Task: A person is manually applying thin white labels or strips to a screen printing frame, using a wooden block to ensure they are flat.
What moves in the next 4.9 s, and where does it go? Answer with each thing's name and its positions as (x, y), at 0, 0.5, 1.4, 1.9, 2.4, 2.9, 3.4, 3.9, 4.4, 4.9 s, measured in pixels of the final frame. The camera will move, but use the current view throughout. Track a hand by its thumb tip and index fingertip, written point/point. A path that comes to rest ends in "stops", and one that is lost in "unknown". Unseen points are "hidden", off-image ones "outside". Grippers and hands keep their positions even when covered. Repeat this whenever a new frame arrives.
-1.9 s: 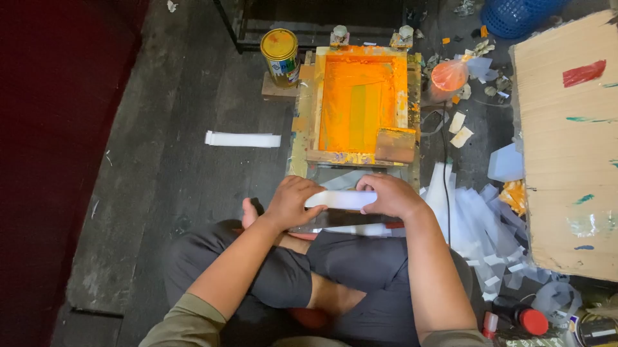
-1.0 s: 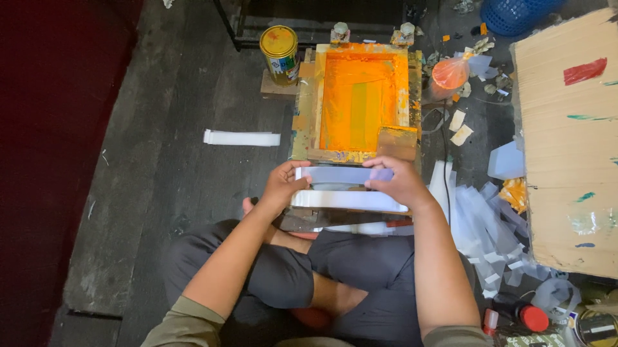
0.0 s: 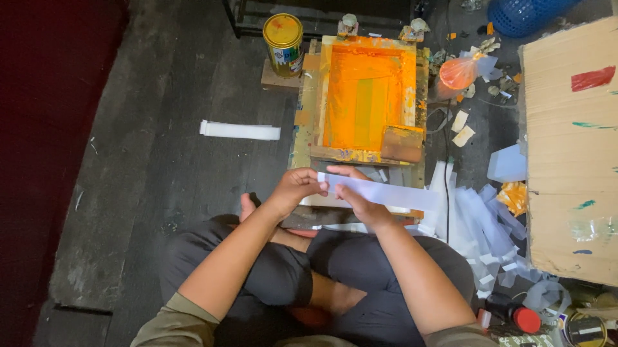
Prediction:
translucent white plastic strip: (377, 192) (375, 189) (321, 163) (317, 157) (325, 152) (299, 176) (293, 189) (296, 190) (321, 184) (360, 172)
left hand: (326, 187)/(325, 182) (327, 188)/(325, 184) (276, 153)/(278, 155) (272, 149)/(275, 153) (282, 147)/(288, 147) (316, 180)/(318, 152) (325, 188)/(333, 172) (320, 184)/(328, 185) (314, 178)/(322, 181) (312, 175)/(319, 183)
right hand: (337, 187)/(330, 170) (340, 183)/(331, 173) (355, 167)/(349, 157) (364, 162)/(358, 152) (372, 157)/(371, 150) (346, 174)/(343, 165) (330, 200)/(323, 182) (337, 200)/(327, 178) (370, 187)/(358, 167) (411, 173)/(406, 152)

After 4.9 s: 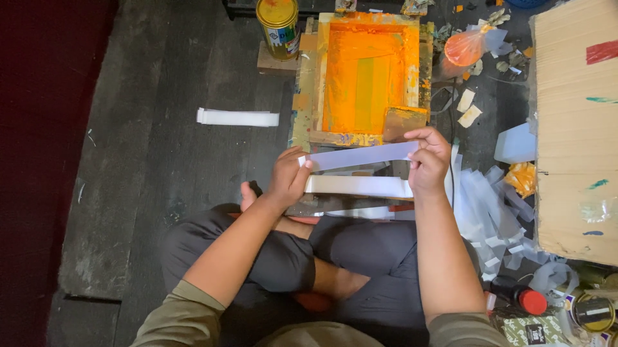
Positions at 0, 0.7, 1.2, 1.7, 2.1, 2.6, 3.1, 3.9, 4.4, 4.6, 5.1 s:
translucent white plastic strip: (360, 156) (350, 142) (350, 141) (357, 138) (348, 147) (350, 138) (368, 184) (373, 169) (346, 149) (341, 146) (333, 143)
left hand: (309, 160)/(317, 168) (300, 147)/(303, 139) (299, 150)/(302, 138) (312, 154)/(305, 131) (304, 147)/(302, 130) (299, 147)/(294, 129) (328, 175)/(328, 170) (323, 165)/(323, 165) (298, 144)/(300, 145) (293, 141)/(296, 144) (285, 138)/(288, 139)
right hand: (414, 155)/(408, 133) (399, 145)/(396, 136) (402, 144)/(396, 138) (405, 140)/(407, 128) (388, 141)/(400, 125) (390, 152)/(384, 110) (328, 180)/(321, 153) (356, 165)/(336, 147) (379, 148)/(363, 129) stops

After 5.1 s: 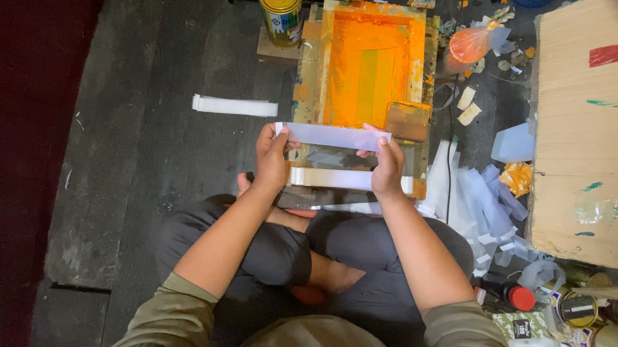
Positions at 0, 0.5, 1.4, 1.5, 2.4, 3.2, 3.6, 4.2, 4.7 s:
translucent white plastic strip: (333, 136) (323, 133) (309, 134) (302, 140) (278, 176) (289, 174) (288, 177) (321, 157) (350, 143)
left hand: (284, 129)/(287, 131) (276, 125)/(279, 128) (294, 134)/(301, 124) (295, 139)/(303, 124) (329, 166)/(330, 152) (329, 167)/(335, 154) (327, 163)/(336, 154) (321, 160)/(332, 152) (323, 159)/(329, 152)
right hand: (383, 139)/(367, 124) (373, 136)/(372, 126) (363, 140)/(360, 127) (355, 146)/(351, 132) (330, 168)/(325, 163) (328, 169)/(327, 169) (337, 160)/(335, 161) (368, 139)/(362, 138) (397, 130)/(394, 129)

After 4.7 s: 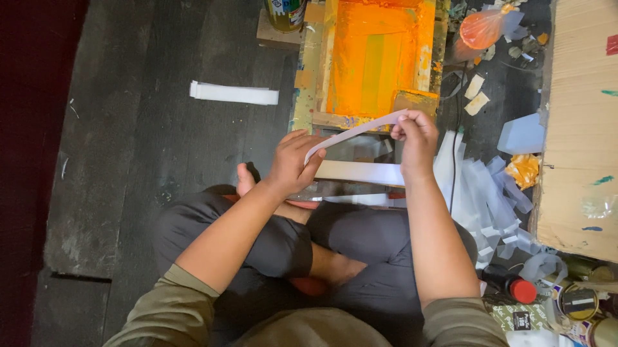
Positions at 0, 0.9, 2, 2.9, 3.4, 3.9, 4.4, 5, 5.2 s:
translucent white plastic strip: (353, 132) (359, 126) (357, 130) (352, 125) (361, 117) (363, 117) (366, 120) stops
left hand: (325, 150)/(331, 142) (320, 141)/(325, 135) (293, 129)/(310, 131) (303, 131)/(309, 130) (305, 131)/(310, 127) (306, 130)/(309, 122) (310, 133)/(313, 126) (316, 137)/(317, 128) (316, 136)/(316, 127)
right hand: (403, 118)/(399, 117) (412, 117)/(410, 116) (411, 119)/(414, 113) (412, 118)/(418, 116) (415, 116)/(422, 115) (417, 117)/(422, 112) (421, 114)/(420, 110) (398, 119)/(402, 115) (389, 122)/(393, 120)

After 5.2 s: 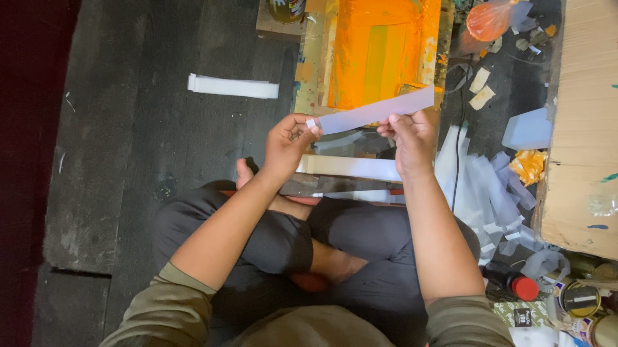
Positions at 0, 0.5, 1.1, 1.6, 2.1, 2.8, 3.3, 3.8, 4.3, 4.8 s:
translucent white plastic strip: (372, 113) (360, 120) (369, 119) (376, 118) (373, 126) (352, 126) (349, 132) (357, 143) (343, 151) (341, 157)
left hand: (318, 130)/(318, 121) (320, 129)/(316, 119) (323, 133)/(321, 125) (331, 145)/(332, 137) (341, 164)/(343, 156) (348, 174)/(347, 172) (352, 173)/(346, 174) (355, 180)/(350, 177) (350, 193)/(339, 194) (347, 190)/(337, 190)
right hand: (393, 116)/(397, 114) (382, 125)/(384, 122) (390, 119)/(391, 118) (399, 113)/(398, 117) (391, 114)/(392, 115) (361, 131)/(363, 122) (362, 128)/(356, 116) (384, 124)/(400, 96) (390, 128)/(400, 107) (396, 125)/(403, 94)

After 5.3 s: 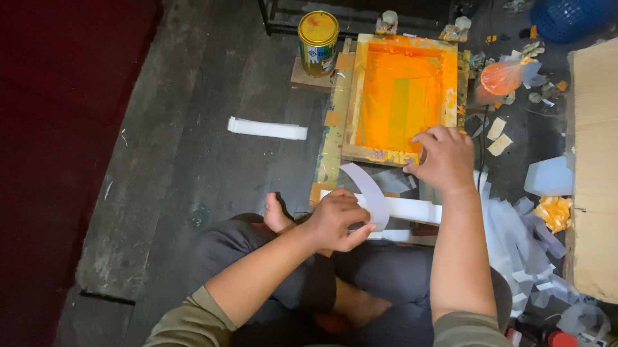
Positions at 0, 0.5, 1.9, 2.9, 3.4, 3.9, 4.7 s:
translucent white plastic strip: (372, 191) (371, 169) (370, 146) (370, 146) (364, 155) (364, 155) hidden
orange-inked screen printing frame: (403, 99) (410, 69) (408, 71) (407, 72) (400, 83) (400, 100) (397, 112)
wooden block squeegee: (443, 145) (473, 87) (462, 94) (461, 95) (450, 111) (439, 142) (435, 155)
left hand: (374, 224)/(363, 225) (373, 199)/(371, 196) (386, 190)/(377, 169) (386, 187)/(376, 168) (381, 184)/(377, 170) (328, 180)/(323, 155) (326, 185)/(328, 166)
right hand: (411, 167)/(416, 142) (428, 106)/(448, 91) (418, 117)/(436, 100) (415, 119)/(436, 101) (406, 136)/(431, 106) (402, 165)/(407, 127) (395, 177)/(417, 131)

